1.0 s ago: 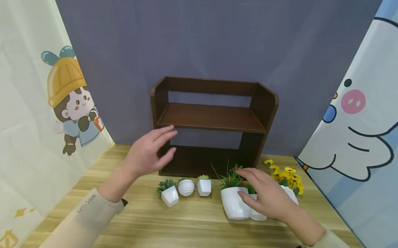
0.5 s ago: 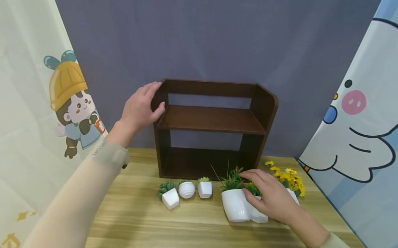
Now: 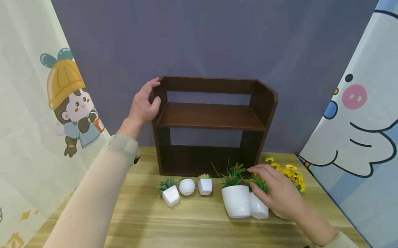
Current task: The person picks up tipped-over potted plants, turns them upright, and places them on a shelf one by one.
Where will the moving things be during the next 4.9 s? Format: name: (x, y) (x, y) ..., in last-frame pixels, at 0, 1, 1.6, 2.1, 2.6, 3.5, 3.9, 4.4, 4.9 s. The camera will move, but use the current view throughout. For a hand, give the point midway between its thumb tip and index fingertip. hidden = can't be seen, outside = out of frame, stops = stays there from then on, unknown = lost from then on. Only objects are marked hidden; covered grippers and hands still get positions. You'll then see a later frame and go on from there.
yellow daisies in ribbed white pot: (290, 185) (290, 185) (290, 185) (285, 190) (284, 189) (283, 189) (283, 188) (282, 188) (285, 186)
right hand: (253, 180) (294, 187) (293, 193) (294, 195) (293, 197) (293, 197) (293, 197) (292, 197) (297, 195)

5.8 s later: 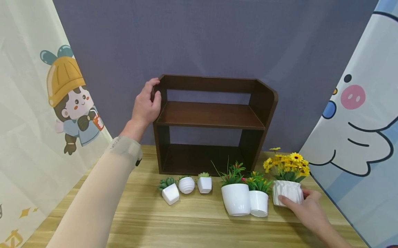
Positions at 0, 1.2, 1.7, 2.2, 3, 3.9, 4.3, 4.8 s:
right hand: (298, 195) (302, 199) (301, 201) (298, 200) (290, 195) stops

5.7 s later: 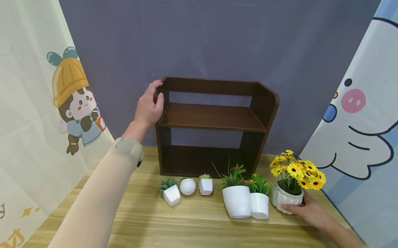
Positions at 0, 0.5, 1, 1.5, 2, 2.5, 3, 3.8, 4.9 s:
yellow daisies in ribbed white pot: (292, 184) (297, 176) (293, 171) (275, 165) (253, 156) (233, 149) (214, 143) (197, 131) (191, 104)
right hand: (293, 195) (297, 187) (292, 184) (275, 182) (254, 174) (235, 166) (216, 160) (199, 147) (193, 121)

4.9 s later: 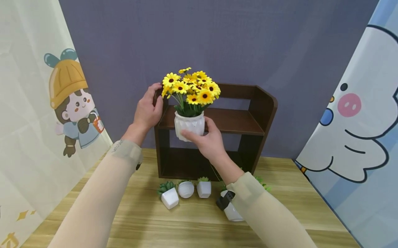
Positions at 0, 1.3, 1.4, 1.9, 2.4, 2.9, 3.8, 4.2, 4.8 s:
yellow daisies in ribbed white pot: (190, 107) (187, 101) (187, 101) stops

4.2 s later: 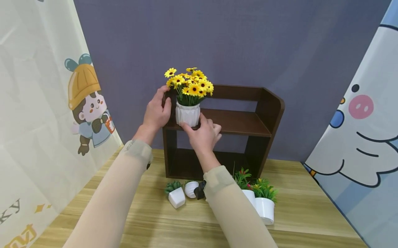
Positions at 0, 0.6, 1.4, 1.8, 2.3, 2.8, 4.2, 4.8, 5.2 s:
right hand: (192, 117) (192, 116) (196, 122) (207, 133) (234, 160) (262, 180) (277, 210) (272, 207) (274, 207)

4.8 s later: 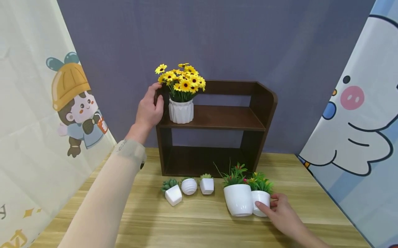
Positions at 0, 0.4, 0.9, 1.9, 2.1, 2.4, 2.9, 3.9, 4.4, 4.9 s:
leafy plant with yellow buds in small white pot: (261, 194) (262, 193) (264, 194) (269, 192) (271, 191) (273, 188) (273, 188) stops
right hand: (268, 201) (269, 200) (271, 201) (276, 201) (277, 201) (279, 198) (279, 197) (279, 197) (279, 194) (277, 193)

